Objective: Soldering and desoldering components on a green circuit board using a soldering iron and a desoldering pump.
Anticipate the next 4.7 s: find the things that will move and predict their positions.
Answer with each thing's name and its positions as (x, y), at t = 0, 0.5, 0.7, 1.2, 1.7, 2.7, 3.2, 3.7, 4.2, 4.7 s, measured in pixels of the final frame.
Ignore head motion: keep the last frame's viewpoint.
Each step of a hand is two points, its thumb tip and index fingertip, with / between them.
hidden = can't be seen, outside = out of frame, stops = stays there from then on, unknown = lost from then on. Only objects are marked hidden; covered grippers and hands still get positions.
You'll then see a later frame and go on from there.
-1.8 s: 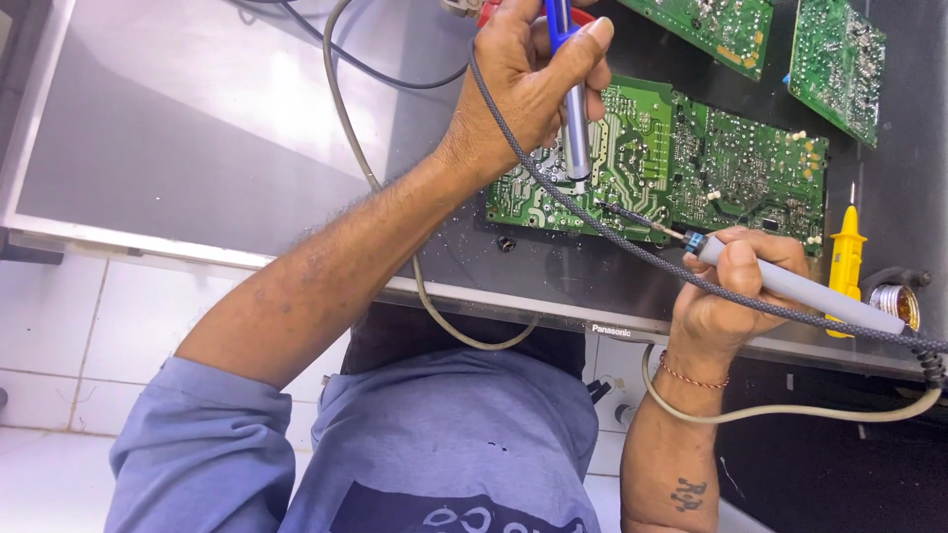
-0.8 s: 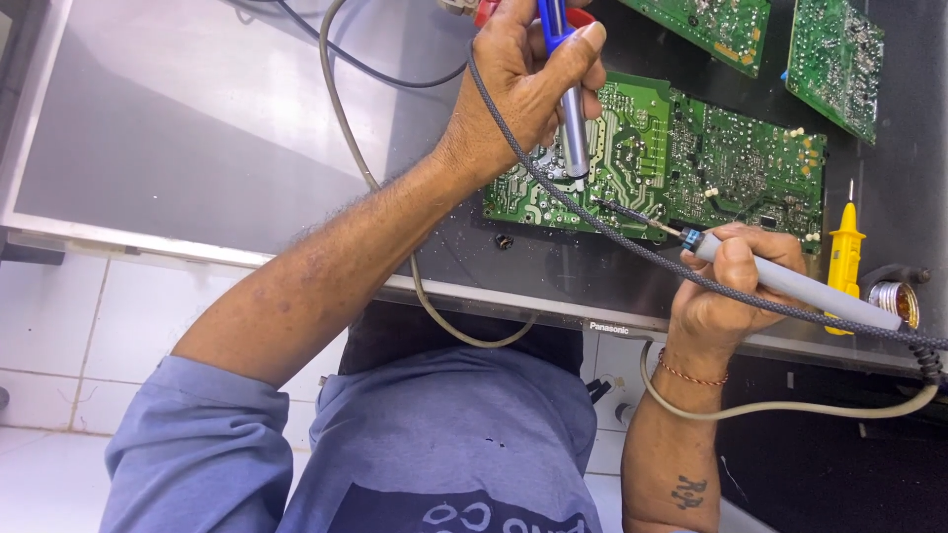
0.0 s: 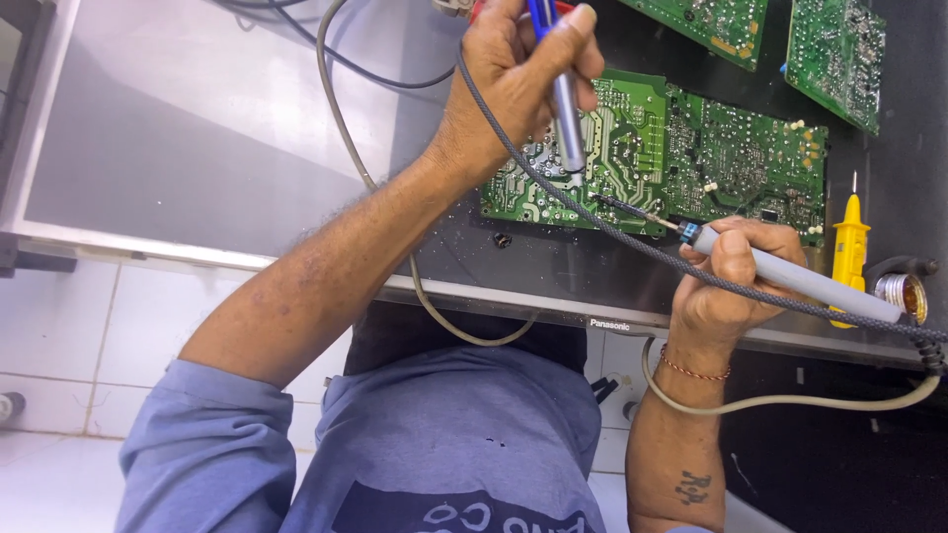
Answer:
grey soldering iron: (755, 262) (749, 258) (746, 258) (742, 258) (761, 267) (930, 110) outside outside (719, 217) (712, 204)
blue and silver desoldering pump: (557, 62) (580, 33) (591, 56) (577, 64) (568, 66) (725, 155) (749, 146) (668, 44) outside (561, 1)
left hand: (582, 22)/(580, 37) outside/(616, 13) outside/(616, 48) outside/(601, 12) outside (746, 203)/(699, 207) (759, 180)/(750, 139) (756, 75)/(649, 120) outside/(611, 42) outside/(604, 49)
right hand: (730, 238)/(731, 241) (723, 232)/(719, 227) (717, 233)/(715, 229) (714, 233)/(711, 232) (745, 236)/(739, 234) (909, 99)/(865, 23) (847, 146)/(851, 40) (942, 76)/outside (603, 207)/(710, 180) (623, 186)/(701, 171)

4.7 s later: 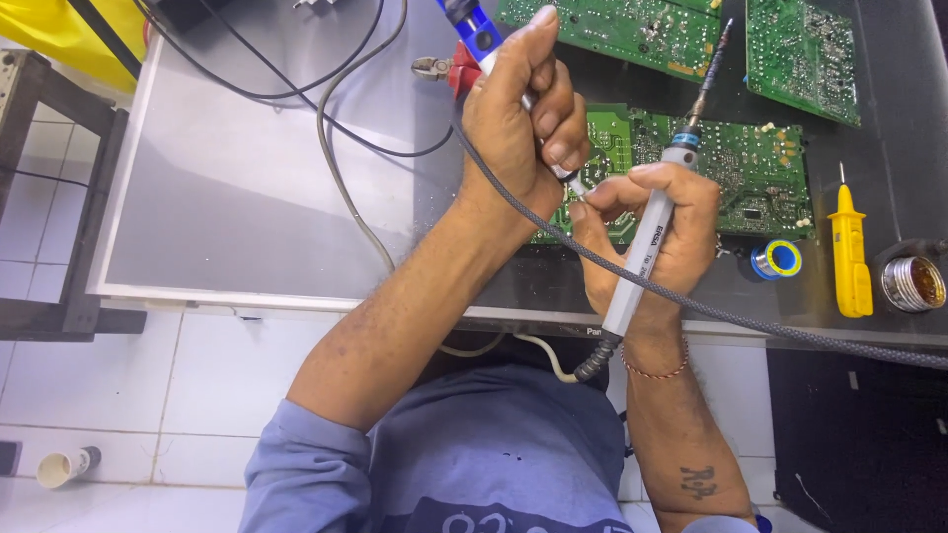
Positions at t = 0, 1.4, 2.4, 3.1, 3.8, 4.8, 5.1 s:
grey soldering iron: (659, 207) (749, 250) (710, 256) stops
blue and silver desoldering pump: (492, 62) (505, 108) (508, 109) (510, 115) stops
left hand: (544, 18)/(536, 92) (514, 73)/(541, 103) (523, 84)/(545, 101) (525, 90)/(538, 97) (528, 90)/(544, 89) stops
right hand: (582, 201)/(641, 180) (742, 237)/(743, 227) (681, 225)/(687, 235) stops

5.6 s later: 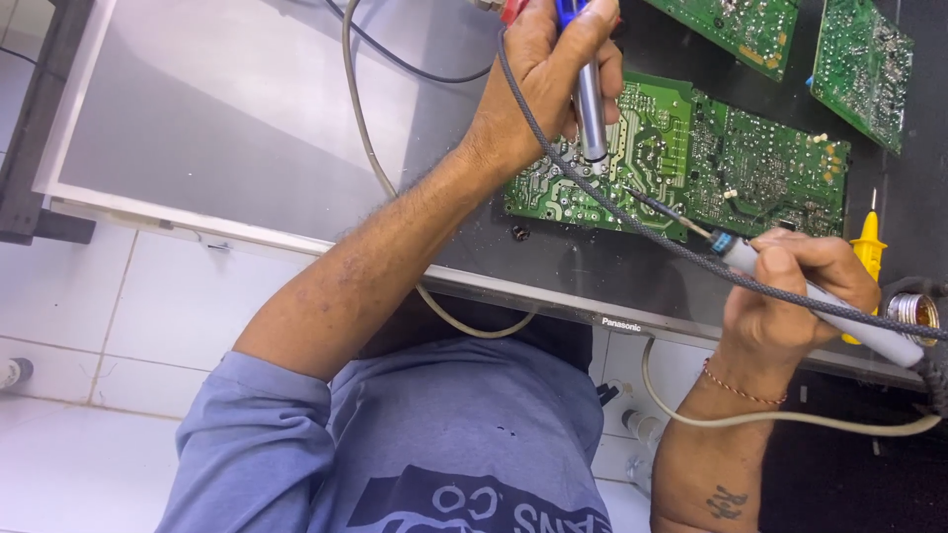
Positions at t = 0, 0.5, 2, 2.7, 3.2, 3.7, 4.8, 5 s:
grey soldering iron: (775, 275) (740, 277) (748, 273) (750, 272) (755, 267) (755, 268) (768, 287) (764, 287)
blue and silver desoldering pump: (579, 52) (592, 68) (591, 35) (644, 52) (613, 52) (601, 67) (618, 52) (613, 69)
left hand: (605, 8)/(611, 25) (624, 31)/(625, 42) outside/(622, 24) outside/(697, 33) outside/(668, 40) (636, 29)/(637, 9) (650, 9)/(662, 18) (651, 29)/(649, 4)
right hand: (774, 251)/(773, 260) (727, 243)/(731, 244) (728, 240)/(738, 246) (722, 231)/(723, 239) (727, 226)/(730, 234) (727, 227)/(730, 235) (753, 250)/(755, 255) (742, 243)/(747, 256)

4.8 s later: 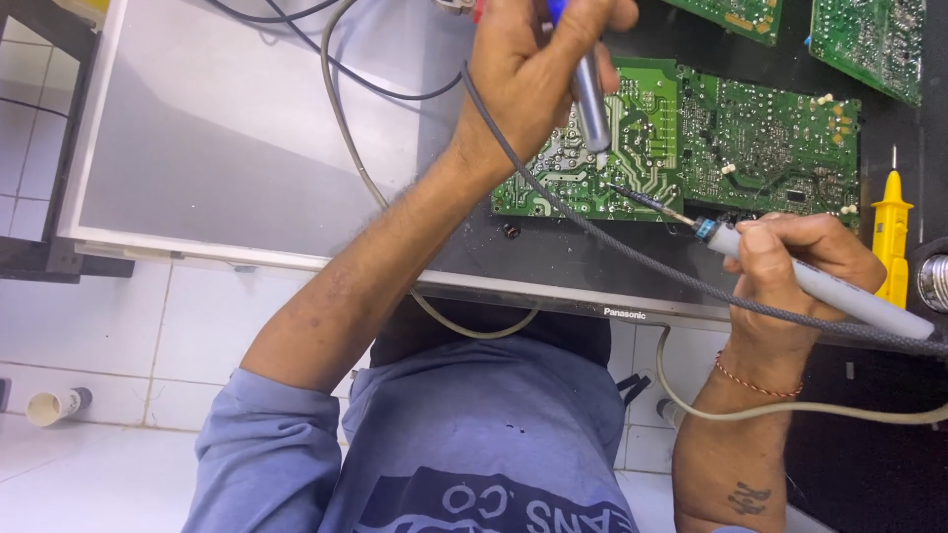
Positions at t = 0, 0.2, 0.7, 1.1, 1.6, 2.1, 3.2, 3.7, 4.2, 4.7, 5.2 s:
blue and silver desoldering pump: (573, 41) (571, 59) (568, 54) (575, 35) (595, 30) (622, 30) (594, 53) (587, 60) (572, 63) (554, 52) (558, 59)
left hand: outside/(615, 1) (599, 14)/outside (597, 16)/outside outside/(622, 17) outside/(636, 8) outside/(640, 12) (635, 24)/outside (628, 31)/outside (607, 25)/outside (579, 11)/outside (589, 26)/outside
right hand: (753, 226)/(758, 230) (740, 220)/(748, 232) (741, 221)/(748, 235) (741, 218)/(744, 233) (736, 210)/(741, 218) (740, 207)/(742, 215) (738, 209)/(743, 217) (738, 207)/(747, 216) (758, 211)/(762, 212) (758, 215)/(762, 217) (740, 215)/(748, 223)

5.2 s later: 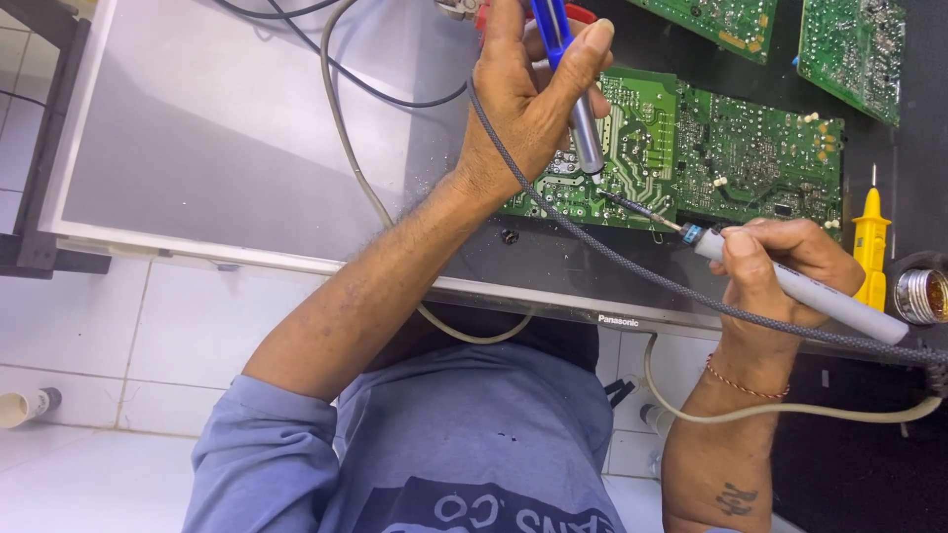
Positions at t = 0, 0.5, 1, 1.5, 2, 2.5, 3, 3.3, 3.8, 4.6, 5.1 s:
grey soldering iron: (760, 268) (762, 262) (763, 260) (765, 258) (764, 258) (765, 258) (767, 254) (766, 253) (766, 255) (782, 269) (772, 260)
blue and silver desoldering pump: (566, 71) (560, 62) (574, 56) (606, 54) (594, 55) (575, 66) (575, 74) (573, 72) (571, 76) (533, 50) (554, 72)
left hand: (599, 41)/outside (590, 25)/outside outside/(628, 8) outside/(652, 19) (643, 32)/outside (618, 38)/outside (619, 46)/(587, 8) (617, 51)/(586, 16) (615, 55)/(583, 30) (554, 11)/outside (588, 39)/(563, 9)
right hand: (734, 229)/(740, 237) (733, 224)/(741, 238) (731, 220)/(737, 228) (735, 219)/(734, 225) (734, 223)/(733, 228) (736, 219)/(740, 225) (738, 216)/(737, 224) (737, 216)/(736, 219) (735, 219)/(736, 222) (765, 240)/(768, 238) (748, 226)/(758, 229)

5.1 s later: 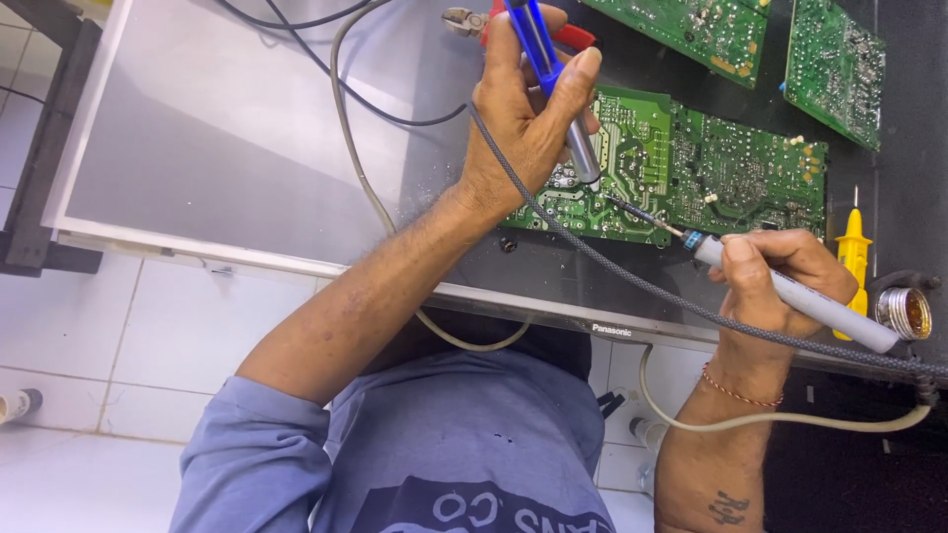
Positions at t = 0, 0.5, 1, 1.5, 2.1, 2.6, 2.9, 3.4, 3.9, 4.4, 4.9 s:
grey soldering iron: (758, 274) (748, 281) (748, 282) (746, 281) (729, 303) (699, 328) (694, 327) (704, 318) (721, 309) (712, 317) (708, 318)
right hand: (735, 241)/(745, 244) (725, 242)/(730, 248) (727, 244)/(732, 251) (725, 246)/(732, 252) (713, 266)/(719, 271) (680, 290)/(691, 285) (677, 285)/(686, 286) (693, 278)/(692, 286) (713, 271)/(705, 291) (693, 279)/(696, 292) (685, 277)/(697, 280)

